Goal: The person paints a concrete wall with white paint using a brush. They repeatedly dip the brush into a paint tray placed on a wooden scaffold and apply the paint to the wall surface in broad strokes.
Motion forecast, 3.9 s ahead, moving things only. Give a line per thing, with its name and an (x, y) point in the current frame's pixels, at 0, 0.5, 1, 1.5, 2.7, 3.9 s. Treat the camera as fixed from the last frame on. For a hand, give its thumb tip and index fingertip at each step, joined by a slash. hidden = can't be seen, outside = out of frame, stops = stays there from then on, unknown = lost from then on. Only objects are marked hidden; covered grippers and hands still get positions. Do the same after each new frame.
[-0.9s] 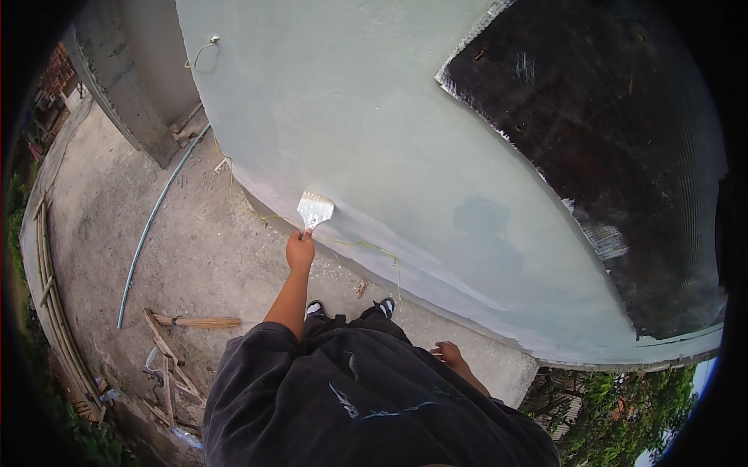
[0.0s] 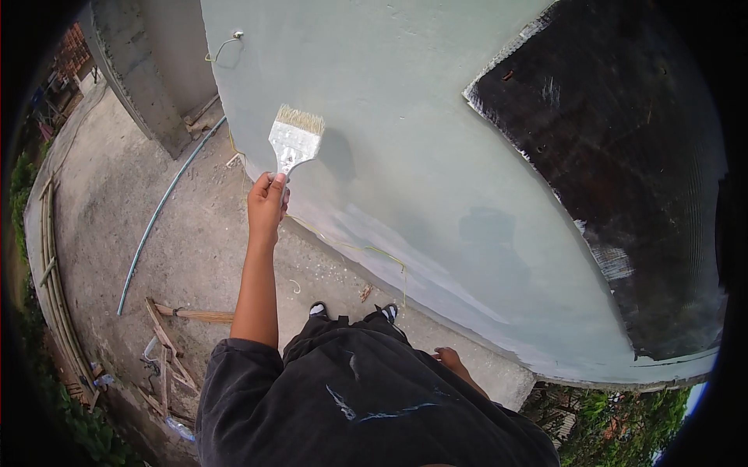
wide white paintbrush: (294, 142) (305, 202) (299, 137) (300, 108) (309, 178) outside
left hand: (285, 176)/(286, 189) (295, 217)/(292, 226) (281, 163)/(276, 179) (283, 135)/(284, 154) (299, 200)/(298, 212) (291, 18)/(298, 41)
right hand: (437, 348)/(435, 348) (443, 341)/(442, 342) (443, 342)/(442, 341) (440, 334)/(441, 333) (451, 348)/(448, 348) (439, 336)/(438, 336)

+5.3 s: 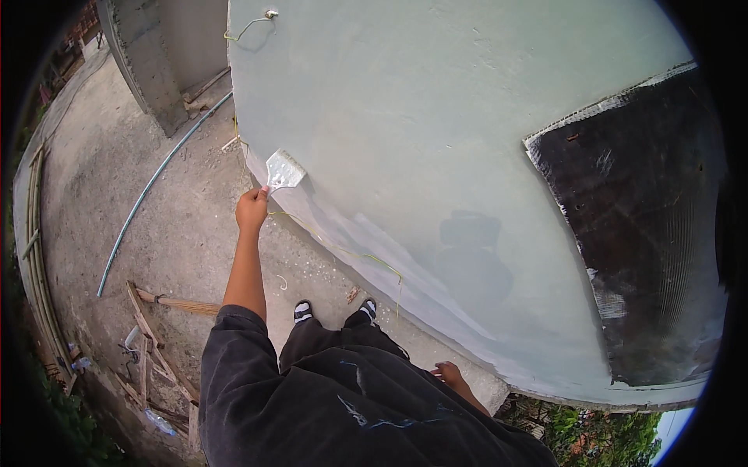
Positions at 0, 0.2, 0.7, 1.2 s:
wide white paintbrush: (282, 172) (285, 167) (287, 180) (282, 200)
left hand: (267, 187)/(265, 199) (268, 186)/(270, 198) (274, 190)/(268, 198) (271, 204)/(270, 216)
right hand: (437, 364)/(435, 365) (438, 358)/(437, 360) (442, 350)/(442, 351) (435, 353)/(433, 354)

